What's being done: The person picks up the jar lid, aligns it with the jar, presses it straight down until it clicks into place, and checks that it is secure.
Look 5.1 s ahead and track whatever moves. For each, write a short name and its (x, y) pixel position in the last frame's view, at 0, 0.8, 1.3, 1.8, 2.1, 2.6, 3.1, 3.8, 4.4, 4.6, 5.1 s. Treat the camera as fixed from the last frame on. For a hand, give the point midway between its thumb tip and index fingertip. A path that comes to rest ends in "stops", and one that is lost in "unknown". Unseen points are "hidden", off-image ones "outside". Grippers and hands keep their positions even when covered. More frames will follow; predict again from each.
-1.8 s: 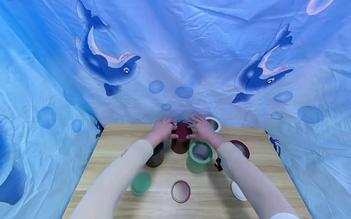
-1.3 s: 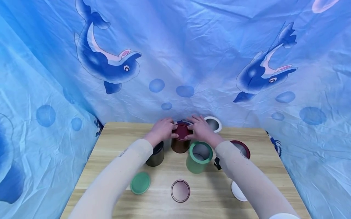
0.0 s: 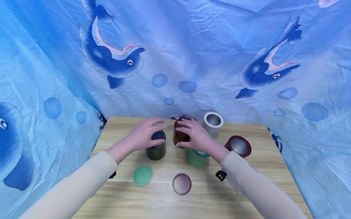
green jar lid: (143, 176) (143, 176) (143, 176) (143, 176) (143, 176) (144, 175) (147, 177) (150, 178) stops
left hand: (163, 135) (142, 154) (138, 165) (134, 175) (133, 175) (135, 177) (139, 179) (141, 179) stops
right hand: (173, 138) (165, 160) (162, 168) (159, 173) (159, 175) (157, 178) (155, 181) (155, 182) (153, 182) stops

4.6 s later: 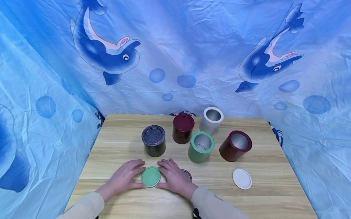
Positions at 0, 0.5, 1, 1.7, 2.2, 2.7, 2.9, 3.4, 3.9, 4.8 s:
green jar lid: (151, 176) (151, 176) (152, 174) (154, 167) (159, 157) (171, 146) (176, 144) (188, 140) (196, 139) (203, 139)
left hand: (142, 179) (141, 179) (142, 177) (143, 170) (148, 159) (160, 148) (165, 146) (177, 141) (185, 140) (193, 140)
right hand: (153, 180) (153, 178) (154, 176) (157, 170) (163, 159) (175, 149) (180, 146) (192, 143) (199, 141) (206, 142)

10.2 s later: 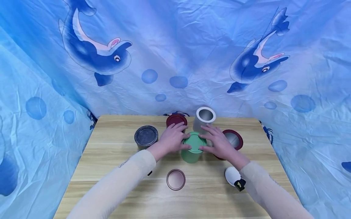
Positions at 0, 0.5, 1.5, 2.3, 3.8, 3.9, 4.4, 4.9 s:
left hand: (188, 143) (186, 145) (187, 143) (185, 140) (180, 157) (181, 160) (192, 175) (198, 182)
right hand: (197, 144) (198, 145) (198, 142) (200, 141) (201, 157) (202, 159) (209, 170) (216, 179)

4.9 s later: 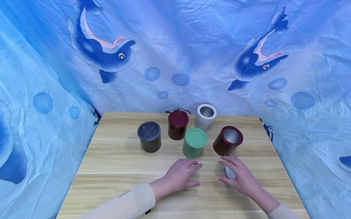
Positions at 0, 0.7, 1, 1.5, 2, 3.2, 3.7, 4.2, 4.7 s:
left hand: (199, 175) (184, 177) (179, 176) (172, 174) (170, 175) (172, 178) stops
right hand: (217, 172) (207, 177) (199, 175) (190, 176) (187, 176) (183, 179) (183, 179) (183, 178) (185, 177)

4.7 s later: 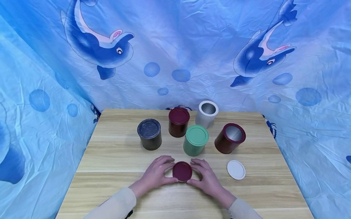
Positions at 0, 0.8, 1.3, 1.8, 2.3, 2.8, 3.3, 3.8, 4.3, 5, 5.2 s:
dark red jar lid: (182, 172) (189, 168) (199, 156) (209, 140) (216, 134) (225, 132) (232, 132) (235, 131) stops
left hand: (174, 175) (179, 171) (189, 157) (199, 142) (206, 135) (215, 133) (223, 132) (226, 132) (228, 132) (228, 135) (227, 135)
right hand: (186, 175) (193, 172) (204, 159) (214, 144) (220, 137) (230, 136) (237, 135) (239, 135) (240, 135) stops

